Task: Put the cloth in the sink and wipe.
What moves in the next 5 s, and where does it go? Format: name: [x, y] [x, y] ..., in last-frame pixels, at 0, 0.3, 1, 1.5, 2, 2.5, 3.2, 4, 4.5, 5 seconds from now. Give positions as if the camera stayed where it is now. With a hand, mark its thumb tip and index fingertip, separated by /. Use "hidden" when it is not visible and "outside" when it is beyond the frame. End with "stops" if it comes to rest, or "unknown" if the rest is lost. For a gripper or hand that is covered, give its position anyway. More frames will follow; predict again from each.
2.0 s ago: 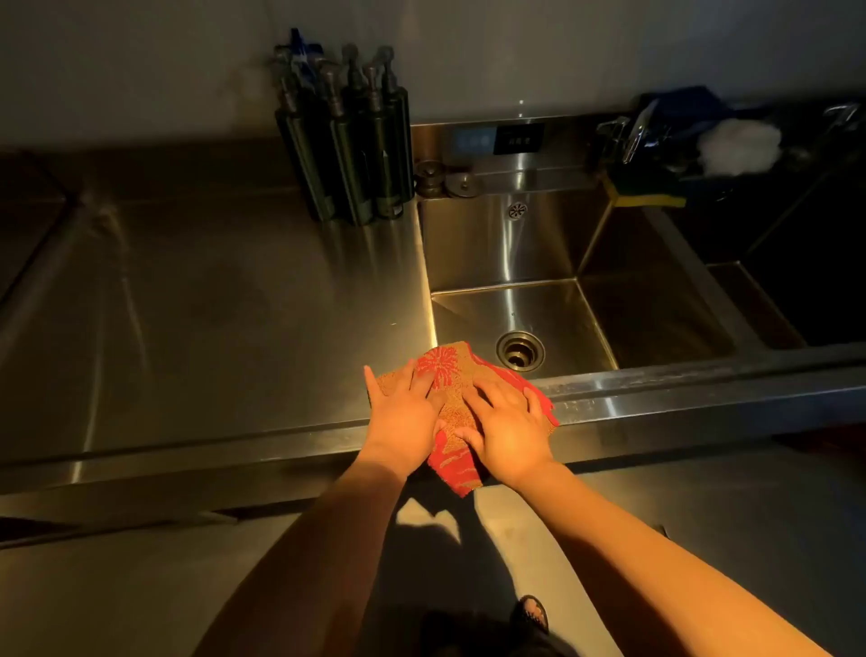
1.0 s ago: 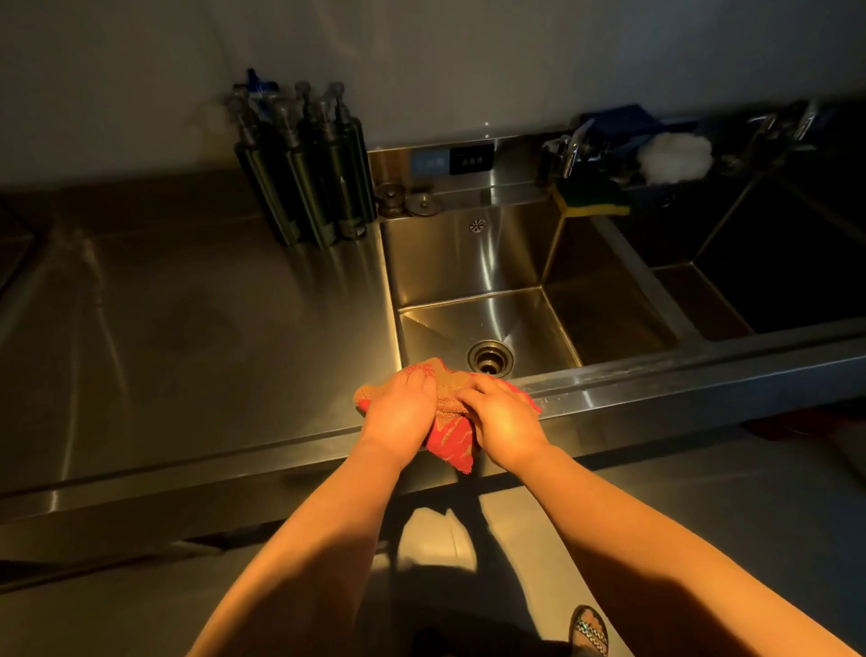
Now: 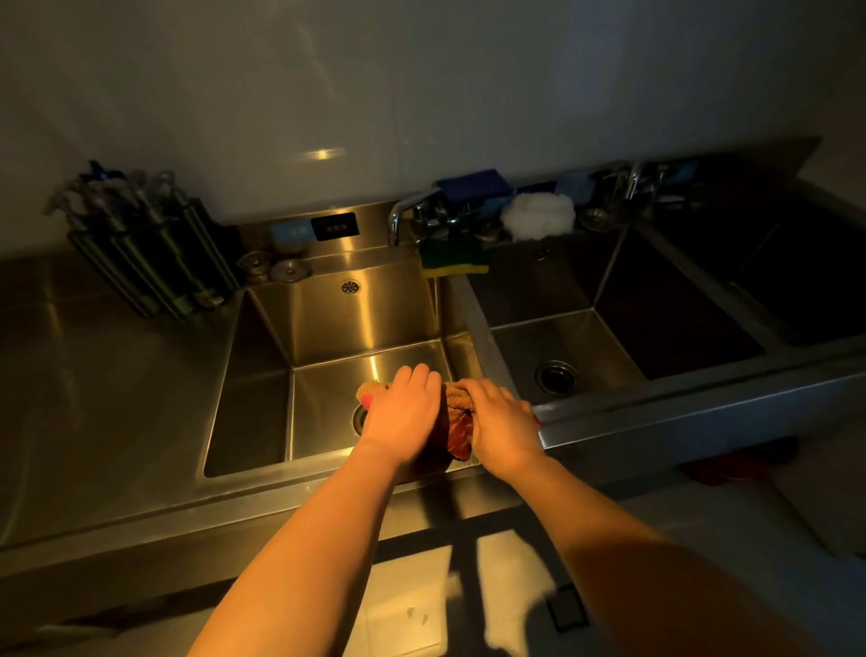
red and tan patterned cloth: [455, 417] [482, 397] [527, 315] [600, 298] [635, 279] [606, 286] [579, 330] [565, 363] [565, 361] [562, 348]
left hand: [430, 405]/[431, 380] [467, 386]/[470, 364] [511, 311]/[522, 286] [583, 280]/[594, 266] [617, 271]/[621, 254] [598, 285]/[599, 265] [569, 326]/[571, 315] [563, 378]/[561, 362] [562, 369]/[555, 347] [558, 358]/[558, 336]
right hand: [465, 424]/[458, 379] [481, 392]/[486, 362] [525, 314]/[542, 299] [604, 292]/[608, 281] [635, 276]/[637, 265] [614, 278]/[602, 270] [580, 327]/[570, 323] [576, 363]/[562, 350] [568, 363]/[555, 354] [568, 347]/[555, 329]

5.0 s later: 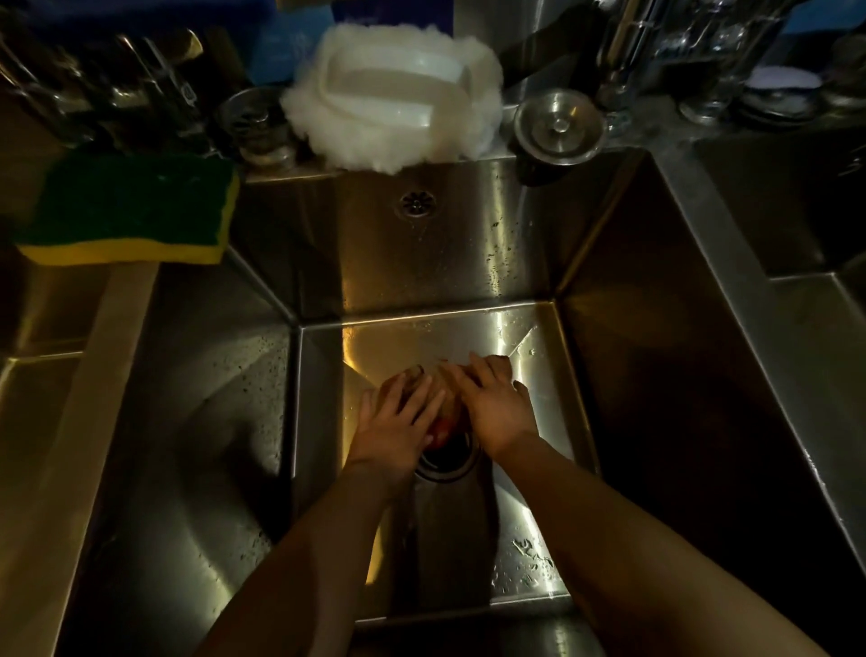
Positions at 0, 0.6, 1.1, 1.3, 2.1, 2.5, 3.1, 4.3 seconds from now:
red and tan patterned cloth: [447, 402] [436, 388] [427, 373] [431, 369] [426, 372] [426, 372] [426, 385] [408, 362]
left hand: [429, 428]/[441, 379] [431, 424]/[436, 384] [409, 403]/[419, 353] [403, 390]/[419, 346] [404, 397]/[417, 355] [417, 415]/[420, 373] [427, 416]/[423, 373] [391, 404]/[400, 350]
right hand: [462, 400]/[447, 357] [437, 411]/[440, 367] [438, 370]/[441, 338] [425, 395]/[452, 354] [428, 387]/[440, 348] [428, 397]/[443, 387] [427, 417]/[442, 375] [414, 377]/[417, 349]

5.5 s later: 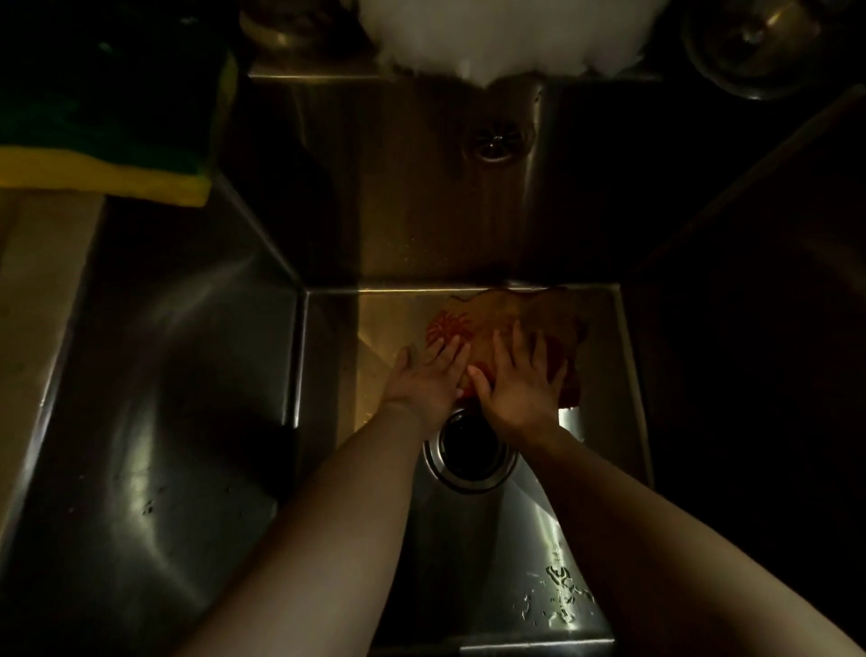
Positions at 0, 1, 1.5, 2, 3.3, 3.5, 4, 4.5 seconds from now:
red and tan patterned cloth: [495, 345] [527, 390] [504, 375] [446, 348] [421, 349] [412, 333] [407, 347] [450, 350]
left hand: [463, 383]/[468, 338] [490, 436]/[505, 390] [463, 406]/[468, 369] [381, 396]/[402, 333] [372, 393]/[371, 342] [362, 369]/[362, 321] [366, 399]/[362, 350] [419, 396]/[423, 345]
right hand: [474, 365]/[498, 328] [509, 425]/[536, 377] [478, 396]/[487, 362] [434, 379]/[452, 331] [397, 373]/[406, 332] [386, 353]/[396, 312] [389, 377]/[390, 341] [450, 367]/[448, 340]

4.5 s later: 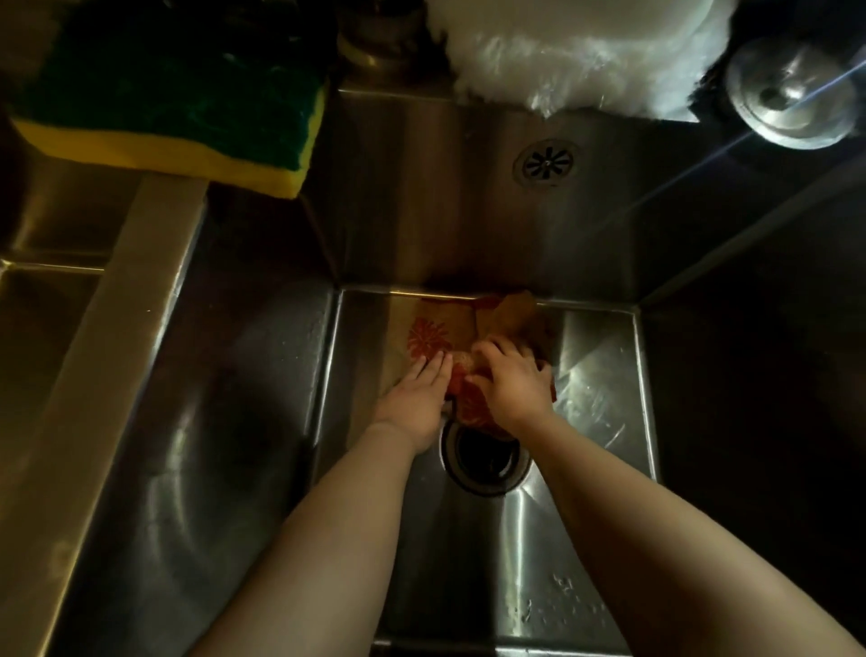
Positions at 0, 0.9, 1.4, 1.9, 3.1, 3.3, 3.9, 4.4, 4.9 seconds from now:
red and tan patterned cloth: [474, 355] [574, 448] [572, 445] [562, 421] [555, 408] [553, 405] [580, 372] [582, 356] [554, 393]
left hand: [440, 396]/[448, 348] [518, 496]/[547, 448] [497, 469]/[493, 409] [467, 435]/[452, 382] [471, 440]/[458, 388] [470, 438]/[458, 386] [484, 402]/[471, 357] [487, 397]/[475, 356] [467, 411]/[449, 356]
right hand: [472, 371]/[472, 346] [557, 482]/[574, 444] [518, 467]/[559, 414] [520, 416]/[530, 388] [511, 430]/[524, 392] [511, 415]/[518, 383] [540, 367]/[554, 341] [543, 351]/[566, 317] [515, 393]/[525, 371]

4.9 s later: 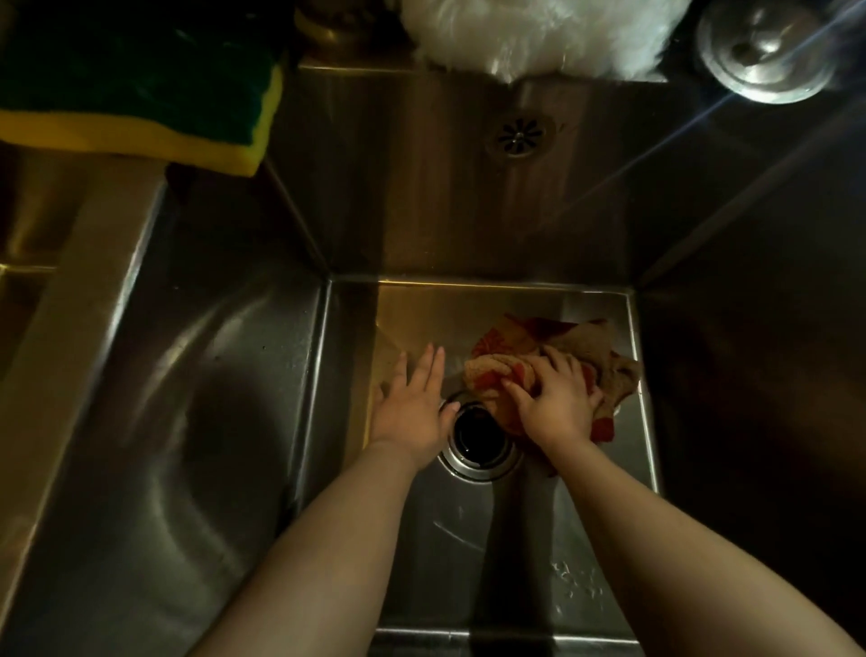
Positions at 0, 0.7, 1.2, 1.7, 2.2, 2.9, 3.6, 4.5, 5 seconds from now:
red and tan patterned cloth: [548, 377] [470, 361] [458, 359] [454, 359] [451, 356] [406, 368] [396, 336] [384, 360] [383, 380]
left hand: [458, 396]/[439, 343] [404, 381]/[402, 326] [507, 400]/[519, 353] [476, 411]/[512, 359] [476, 391]/[509, 351] [447, 409]/[456, 364] [445, 355]/[440, 306] [424, 384]/[426, 341] [419, 393]/[426, 348]
right hand: [508, 377]/[519, 356] [427, 377]/[442, 331] [532, 397]/[548, 363] [522, 400]/[546, 361] [518, 381]/[537, 345] [511, 384]/[532, 348] [497, 371]/[504, 342] [507, 399]/[512, 364] [515, 407]/[523, 371]

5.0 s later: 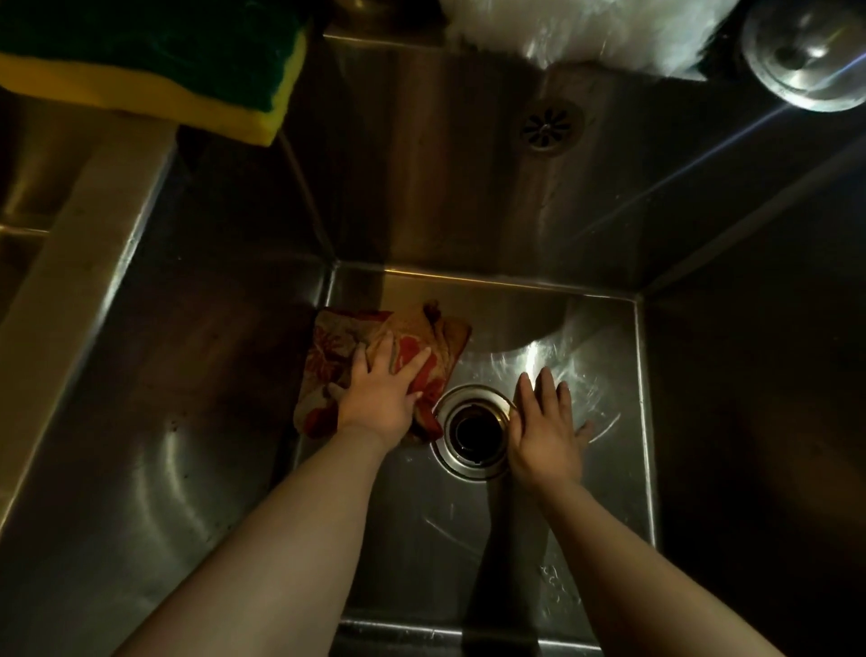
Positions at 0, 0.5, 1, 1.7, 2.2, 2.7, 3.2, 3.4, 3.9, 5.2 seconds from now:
red and tan patterned cloth: [382, 371] [382, 388] [406, 425] [434, 416] [505, 411] [504, 406] [504, 424] [507, 442] [534, 479] [587, 444]
left hand: [418, 386]/[427, 341] [417, 413]/[428, 370] [418, 468]/[452, 429] [460, 452]/[485, 410] [539, 457]/[548, 377] [455, 441]/[443, 374] [447, 453]/[442, 389] [455, 478]/[450, 405] [469, 483]/[469, 407] [516, 479]/[521, 409]
right hand: [514, 408]/[524, 372] [524, 436]/[530, 394] [539, 442]/[545, 400] [559, 435]/[564, 392] [579, 424]/[585, 376] [456, 417]/[468, 367] [451, 456]/[464, 416] [463, 483]/[473, 442] [506, 540]/[502, 467] [538, 473]/[561, 419]

